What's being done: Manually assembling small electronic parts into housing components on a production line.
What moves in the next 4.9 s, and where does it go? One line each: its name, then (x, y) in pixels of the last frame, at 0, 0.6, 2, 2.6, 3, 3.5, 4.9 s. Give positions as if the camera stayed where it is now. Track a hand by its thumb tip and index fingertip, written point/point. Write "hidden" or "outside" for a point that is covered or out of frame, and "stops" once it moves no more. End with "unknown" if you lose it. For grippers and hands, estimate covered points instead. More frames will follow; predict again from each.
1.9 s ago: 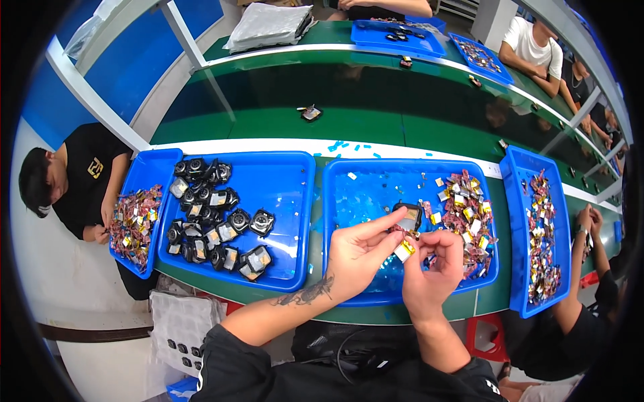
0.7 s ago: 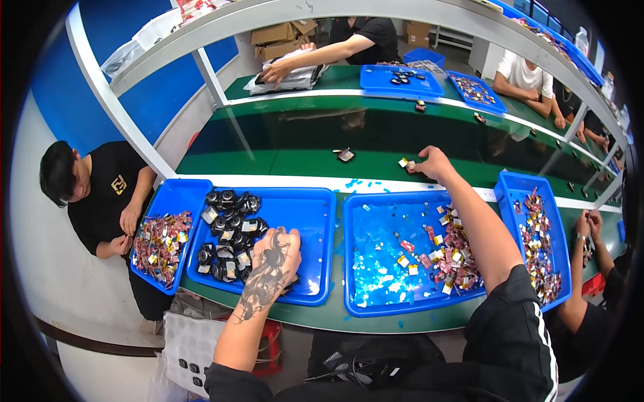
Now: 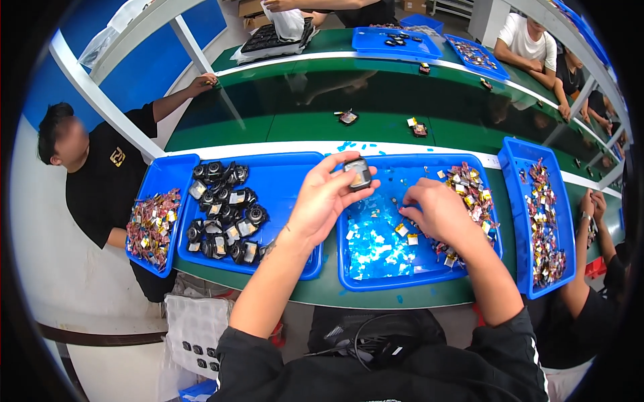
black square watch housing: (357, 174) (372, 188) (369, 193) (383, 184) (391, 189) (394, 190) (401, 200)
red circuit board with battery: (402, 223) (393, 226) (391, 227) (393, 212) (391, 215) (388, 219) (404, 234)
left hand: (354, 169)/(359, 154) (394, 216)/(394, 208) (375, 198)/(379, 175) (377, 195)/(384, 180) (386, 208)/(394, 185) (388, 209)/(396, 185) (394, 229)/(404, 210)
right hand: (409, 210)/(413, 205) (404, 221)/(416, 211) (411, 215)/(411, 209) (411, 208)/(410, 202) (402, 209)/(400, 199) (402, 207)/(404, 202) (414, 221)/(414, 216)

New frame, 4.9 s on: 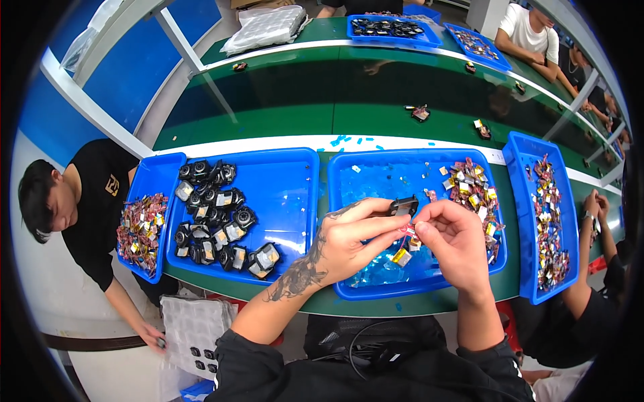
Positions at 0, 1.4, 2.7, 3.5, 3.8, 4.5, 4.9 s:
black square watch housing: (404, 207) (396, 204) (415, 122) stops
red circuit board with battery: (406, 246) (403, 204) (416, 115) stops
black square watch housing: (266, 257) (266, 257) (294, 212) (366, 173) (402, 213) (394, 206) (387, 190)
red circuit board with battery: hidden hidden (423, 241) (421, 240) (426, 244) (425, 237) (414, 212)
left hand: (394, 235)/(405, 214) (395, 230)/(399, 203) (298, 207)/(295, 187) (394, 202)/(399, 188) (418, 247)/(422, 230) (411, 239)/(412, 227) (403, 214)/(410, 185)
right hand: (417, 226)/(416, 221) (407, 225)/(414, 224) (423, 121)/(425, 118) (445, 248)/(447, 244) (438, 241)/(438, 237) (418, 211)/(413, 197) (433, 201)/(429, 196)

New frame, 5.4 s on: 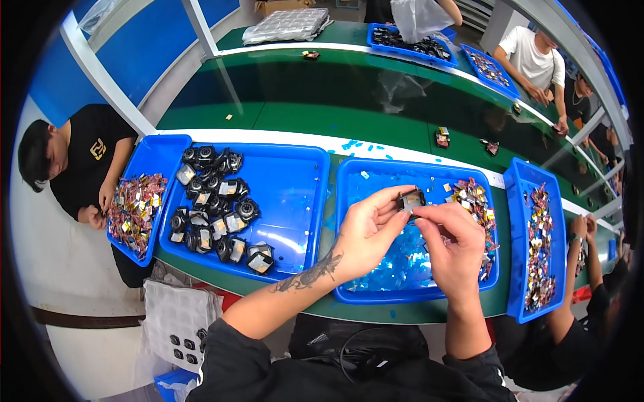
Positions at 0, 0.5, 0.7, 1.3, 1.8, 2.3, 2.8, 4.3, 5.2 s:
black square watch housing: (411, 201) (418, 207) (426, 206) (429, 204) (434, 208) (430, 200) (426, 214) (404, 190) (449, 146)
red circuit board with battery: (415, 220) (417, 235) (418, 236) (424, 232) (423, 239) (422, 231) (446, 228) (412, 195) (449, 141)
left hand: (407, 215)/(413, 185) (411, 221)/(417, 197) (411, 222)/(416, 199) (409, 223)/(416, 202) (407, 227)/(416, 207) (403, 213)/(408, 183) (408, 236)/(419, 222) (414, 199)/(403, 162) (263, 257)/(267, 235)
right hand: (421, 224)/(418, 212) (423, 218)/(425, 209) (423, 218)/(426, 211) (424, 215)/(425, 210) (421, 220)/(433, 221) (412, 243)/(426, 221) (442, 230)/(461, 193) (420, 198)/(430, 175) (450, 139)/(453, 134)

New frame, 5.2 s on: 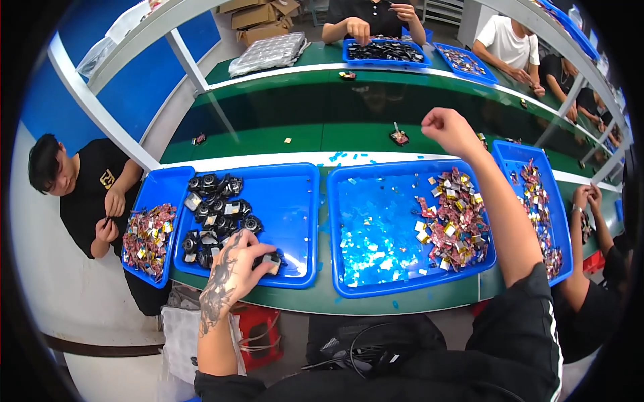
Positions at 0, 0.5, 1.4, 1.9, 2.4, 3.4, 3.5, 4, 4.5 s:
black square watch housing: (269, 261) (295, 224) (383, 210) (376, 211) (383, 208) (400, 211) (400, 214) (390, 200) (394, 214)
red circuit board with battery: hidden (422, 212) (405, 241) (401, 234) (401, 228) (396, 243) (396, 246) (395, 221) (412, 234)
left hand: (269, 268)/(270, 247) (304, 224)/(305, 216) (402, 234)/(401, 226) (399, 228)/(397, 221) (392, 215)/(396, 191) (395, 229)/(405, 198) (393, 230)/(405, 197) (384, 212)/(389, 182) (396, 234)/(407, 215)
right hand: (427, 134)/(430, 129) (423, 212)/(426, 207) (412, 224)/(416, 220) (419, 227)/(422, 220) (420, 226)/(418, 214) (401, 225)/(406, 223) (402, 227)/(410, 226) (402, 238)/(411, 222) (417, 232)/(415, 222)

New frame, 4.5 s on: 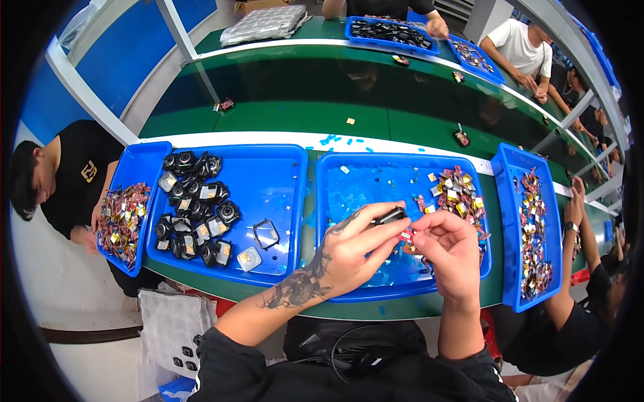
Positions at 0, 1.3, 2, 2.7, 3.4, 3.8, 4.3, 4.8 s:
black square watch housing: (390, 215) (396, 225) (395, 228) (390, 224) (423, 116) (401, 156) stops
red circuit board with battery: (409, 239) (393, 244) (392, 245) (388, 243) (414, 111) (393, 150) stops
black open watch frame: (266, 234) (266, 234) (266, 234) (266, 234) (266, 234) (270, 234) (182, 277) (241, 261)
left hand: (390, 237)/(405, 218) (395, 247)/(409, 222) (392, 244)/(407, 220) (394, 238)/(394, 200) (262, 228)/(257, 208) (265, 218)/(260, 215) (195, 277)/(187, 264) (264, 277)/(260, 269)
right hand: (414, 238)/(413, 225) (409, 238)/(424, 215) (410, 232)/(424, 208) (399, 236)/(411, 213) (416, 118)/(422, 109) (429, 109)/(433, 104) (261, 252)/(257, 242) (263, 257)/(261, 249)

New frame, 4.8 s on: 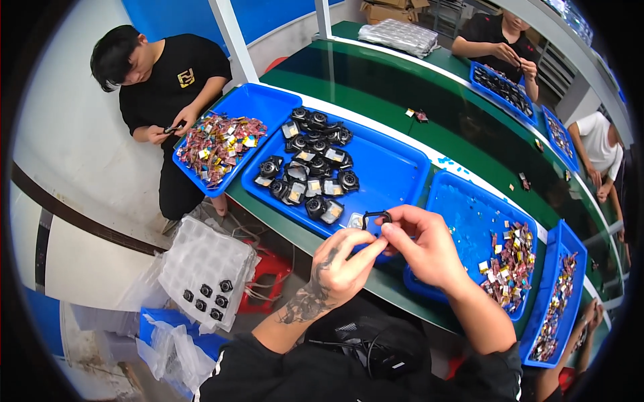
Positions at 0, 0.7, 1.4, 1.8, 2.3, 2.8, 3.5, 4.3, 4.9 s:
black open watch frame: (376, 222) (321, 258) (387, 265) (409, 276) (414, 281) (415, 282) (442, 298) (454, 303) (492, 207)
square watch back cover: (356, 222) (360, 223) (425, 268) (412, 276) (414, 283) (415, 283) (441, 299) (472, 242) (487, 204)
red circuit board with battery: hidden hidden hidden hidden hidden hidden hidden (510, 247) (495, 247)
left hand: (370, 247)/(378, 237) (305, 250)/(328, 240) (370, 258)/(392, 242) (391, 272)/(413, 252) (397, 278)/(419, 257) (406, 285)/(422, 266) (438, 276)/(451, 287) (434, 310)/(441, 294) (492, 205)/(490, 199)
right hand: (386, 228)/(381, 221) (371, 226)/(361, 217) (427, 269)/(435, 259) (422, 278)/(429, 273) (421, 283)/(430, 279) (417, 284)/(437, 264) (444, 310)/(451, 296) (450, 304)/(455, 295) (491, 262)/(500, 252)

